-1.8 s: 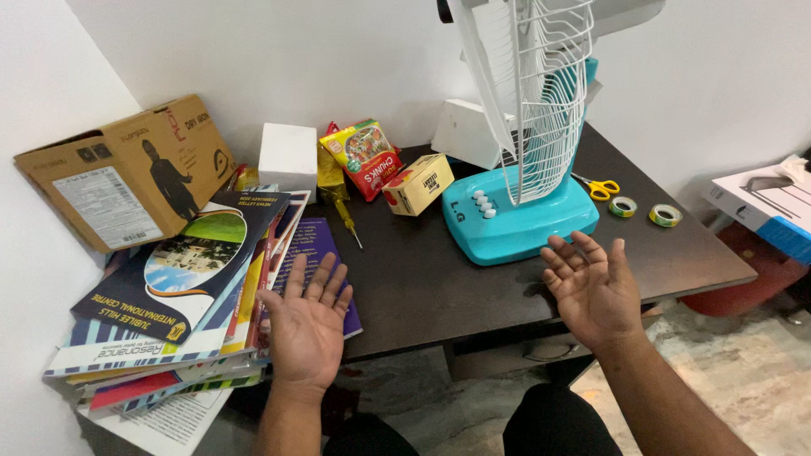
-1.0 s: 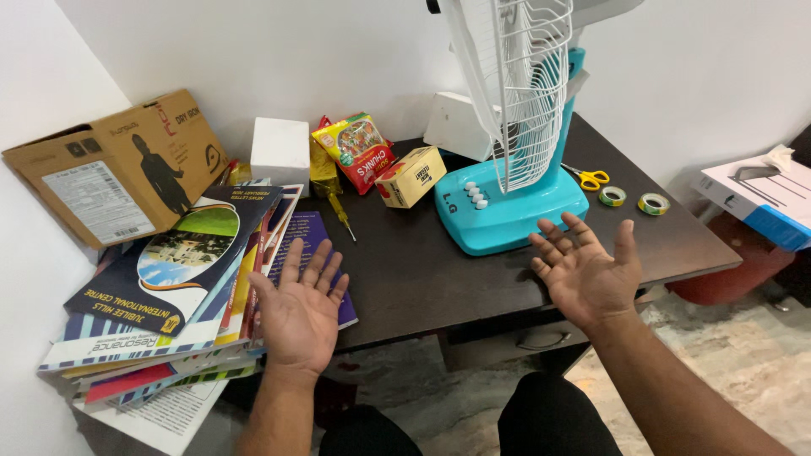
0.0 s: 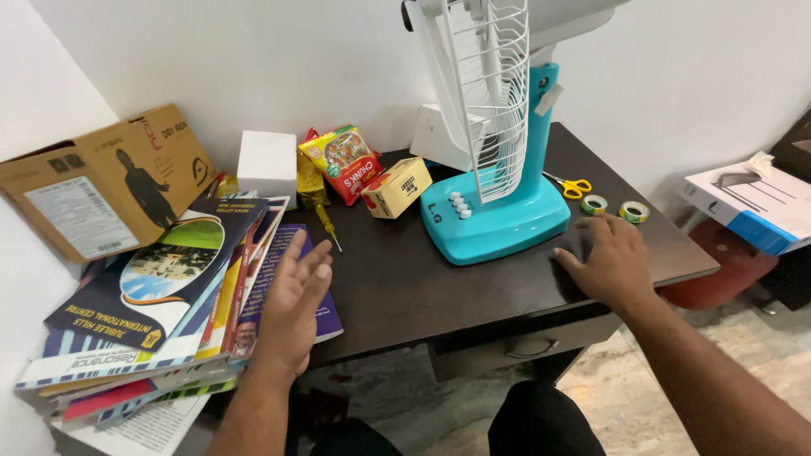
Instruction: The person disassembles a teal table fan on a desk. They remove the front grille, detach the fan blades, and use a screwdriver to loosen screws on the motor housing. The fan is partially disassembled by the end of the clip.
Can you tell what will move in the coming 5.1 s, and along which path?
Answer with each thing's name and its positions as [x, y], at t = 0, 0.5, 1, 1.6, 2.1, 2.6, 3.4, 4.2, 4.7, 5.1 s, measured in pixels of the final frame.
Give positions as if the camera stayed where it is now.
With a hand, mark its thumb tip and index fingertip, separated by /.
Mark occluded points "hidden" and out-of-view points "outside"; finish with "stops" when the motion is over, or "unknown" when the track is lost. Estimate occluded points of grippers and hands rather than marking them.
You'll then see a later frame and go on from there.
yellow-handled scissors: [572, 186] [572, 186] [576, 192] [589, 210] [592, 212] [594, 289] [548, 322] hidden hidden hidden
left hand: [326, 269]/[305, 233] [374, 268]/[353, 242] [349, 267]/[345, 250] [350, 267]/[349, 253] [356, 268]/[357, 256] [375, 283]/[373, 274] [492, 401]/[487, 347] [479, 390]/[483, 360] [436, 346]/[445, 318] [403, 295]/[406, 237]
right hand: [559, 254]/[582, 224] [570, 231]/[587, 186] [572, 207]/[584, 192] [574, 222]/[609, 217] [584, 229]/[610, 215] [584, 288]/[600, 290] [542, 335]/[555, 319] [534, 311]/[538, 297] [535, 339]/[552, 319] [512, 214]/[556, 171]

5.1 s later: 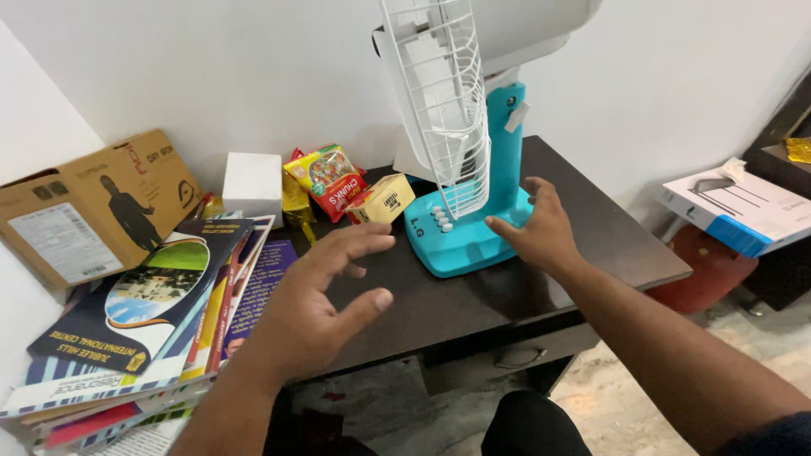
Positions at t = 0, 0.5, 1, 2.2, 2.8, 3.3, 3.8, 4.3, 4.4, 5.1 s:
teal table fan: [479, 133] [480, 124] [512, 125] [444, 185] [469, 193] [472, 194] [470, 194] [468, 206] [471, 209] [474, 190]
translucent three-blade fan propeller: [416, 70] [412, 58] [439, 59] [354, 277] [424, 230] [427, 221] [430, 232] [428, 247] [430, 246] [428, 206]
black round blade cap: [376, 43] [376, 41] [394, 52] [375, 281] [437, 242] [433, 229] [438, 240] [435, 253] [436, 251] [430, 204]
left hand: [382, 298]/[383, 243] [373, 206]/[365, 128] [384, 205]/[288, 99] [79, 181]/[69, 174] [233, 157]/[216, 151] [258, 174]/[245, 175] [264, 192]/[246, 180] [267, 195]/[258, 200] [267, 202]/[259, 200] [267, 210]/[280, 213]
right hand: [491, 221]/[531, 179] [465, 182]/[522, 145] [503, 191]/[554, 149] [555, 182]/[552, 132] [557, 204]/[540, 169] [557, 201]/[539, 166] [549, 192]/[541, 164] [570, 190]/[563, 165] [568, 190]/[560, 165] [556, 165]/[543, 164]

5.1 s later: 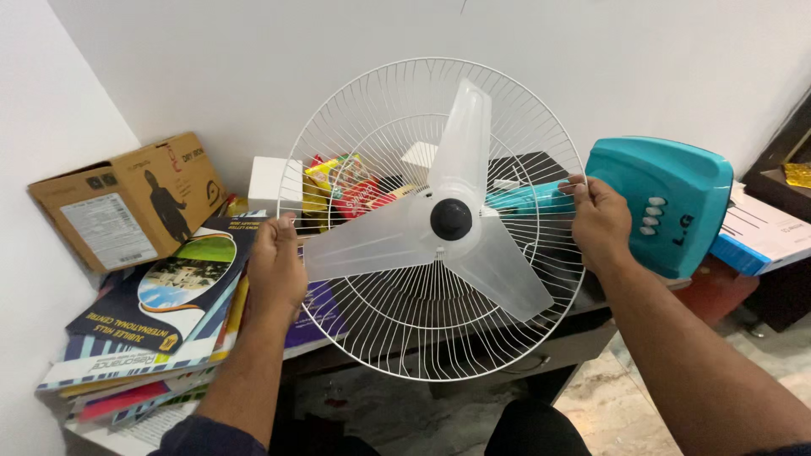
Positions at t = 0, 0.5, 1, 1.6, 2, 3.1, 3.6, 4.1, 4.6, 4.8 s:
teal table fan: [501, 206] [490, 182] [486, 180] [513, 193] stops
translucent three-blade fan propeller: [450, 222] [446, 191] [443, 187] [440, 187] [439, 194] [431, 189] stops
black round blade cap: [451, 219] [446, 188] [444, 185] [440, 186] [441, 189] [433, 184] [433, 183] [434, 179] [435, 183] [435, 186]
left hand: [285, 222]/[296, 224] [283, 193]/[285, 203] [310, 210]/[282, 192] [349, 261]/[326, 223] [348, 237]/[332, 200] [344, 240]/[333, 210] [347, 241]/[333, 211] [353, 246]/[335, 215] stops
right hand: [579, 183]/[565, 182] [572, 163]/[564, 162] [556, 170]/[575, 155] [459, 220]/[475, 185] [430, 212]/[447, 176] [427, 201]/[451, 178] [422, 194]/[457, 185] [420, 182]/[458, 192] [430, 197]/[461, 186] [434, 198]/[452, 178]

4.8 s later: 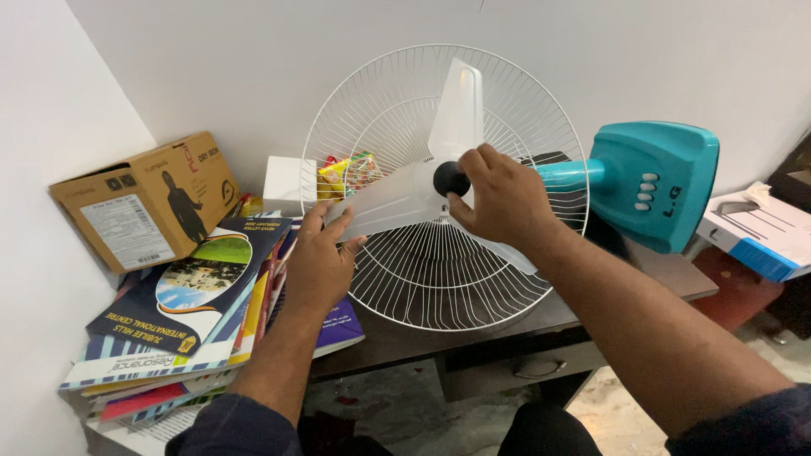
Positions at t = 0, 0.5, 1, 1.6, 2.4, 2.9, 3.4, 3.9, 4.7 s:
right hand: [450, 191]/[467, 172] [456, 199]/[443, 161] [457, 198]/[440, 165] [462, 197]/[442, 179] [459, 192]/[473, 166] [464, 195]/[456, 158] [459, 190]/[447, 162] [454, 195]/[463, 167] [449, 200]/[452, 155]

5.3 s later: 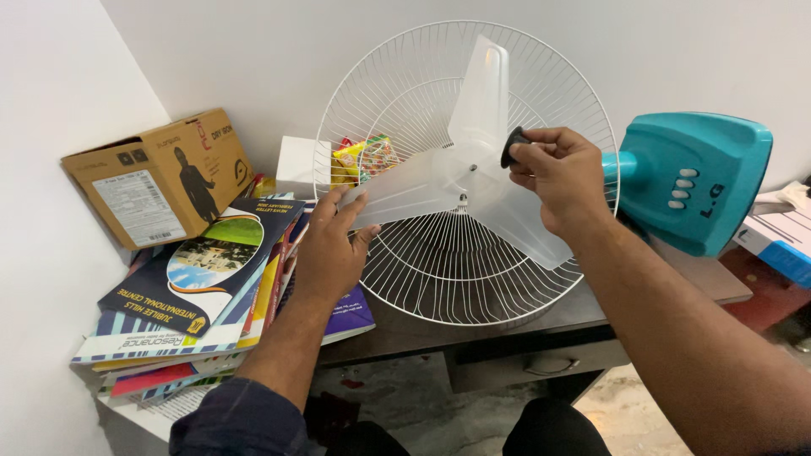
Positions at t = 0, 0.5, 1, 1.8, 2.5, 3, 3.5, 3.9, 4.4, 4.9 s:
translucent three-blade fan propeller: [473, 168] [470, 169] [474, 170] [476, 169] [478, 166] [478, 166] [480, 158] [468, 165] [207, 92] [262, 183]
black round blade cap: [513, 147] [551, 146] hidden hidden hidden hidden hidden hidden [576, 158] [535, 210]
left hand: [381, 229]/[364, 195] [378, 230]/[362, 196] [381, 230]/[364, 196] [385, 232]/[361, 186] [385, 228]/[364, 184] [385, 229]/[361, 181] [380, 227]/[350, 177] [392, 259]/[352, 205] [243, 204]/[173, 204] [267, 256]/[209, 241]
right hand: [515, 147]/[520, 135] [586, 139]/[559, 132] [475, 176]/[516, 172] [478, 176]/[511, 185] [483, 170]/[509, 184] [486, 167]/[512, 181] [489, 160]/[512, 178] [478, 168]/[515, 167] [549, 143]/[558, 154] [506, 208]/[516, 213]

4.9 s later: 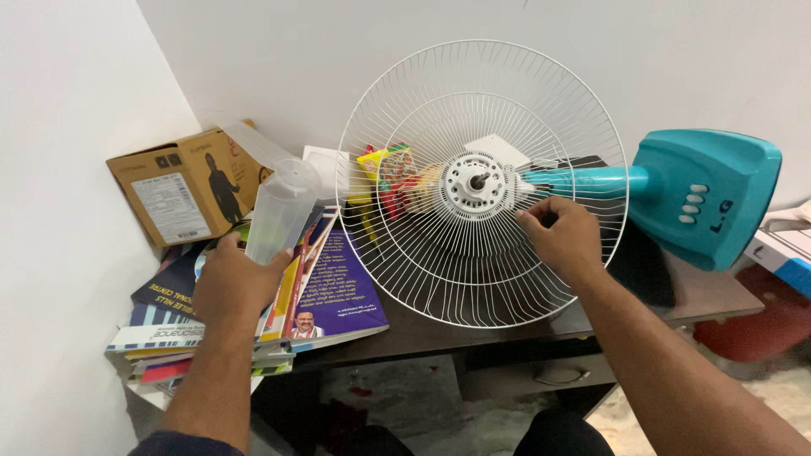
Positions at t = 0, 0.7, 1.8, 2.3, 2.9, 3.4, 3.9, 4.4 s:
black round blade cap: [547, 218] [468, 265] [214, 262] [222, 281] stops
left hand: [290, 256]/[236, 241] [432, 294]/[417, 250] [215, 272]/[213, 264] [197, 273]/[197, 278] [288, 257]/[276, 248] [371, 294]/[368, 258] [382, 274]/[373, 262] [380, 274]/[374, 264]
right hand: [520, 216]/[529, 220] [475, 218]/[455, 243] [399, 233]/[373, 259] [387, 236]/[369, 262] [433, 239]/[421, 259] [484, 271]/[498, 252] [480, 289]/[494, 249] [482, 290]/[496, 249]

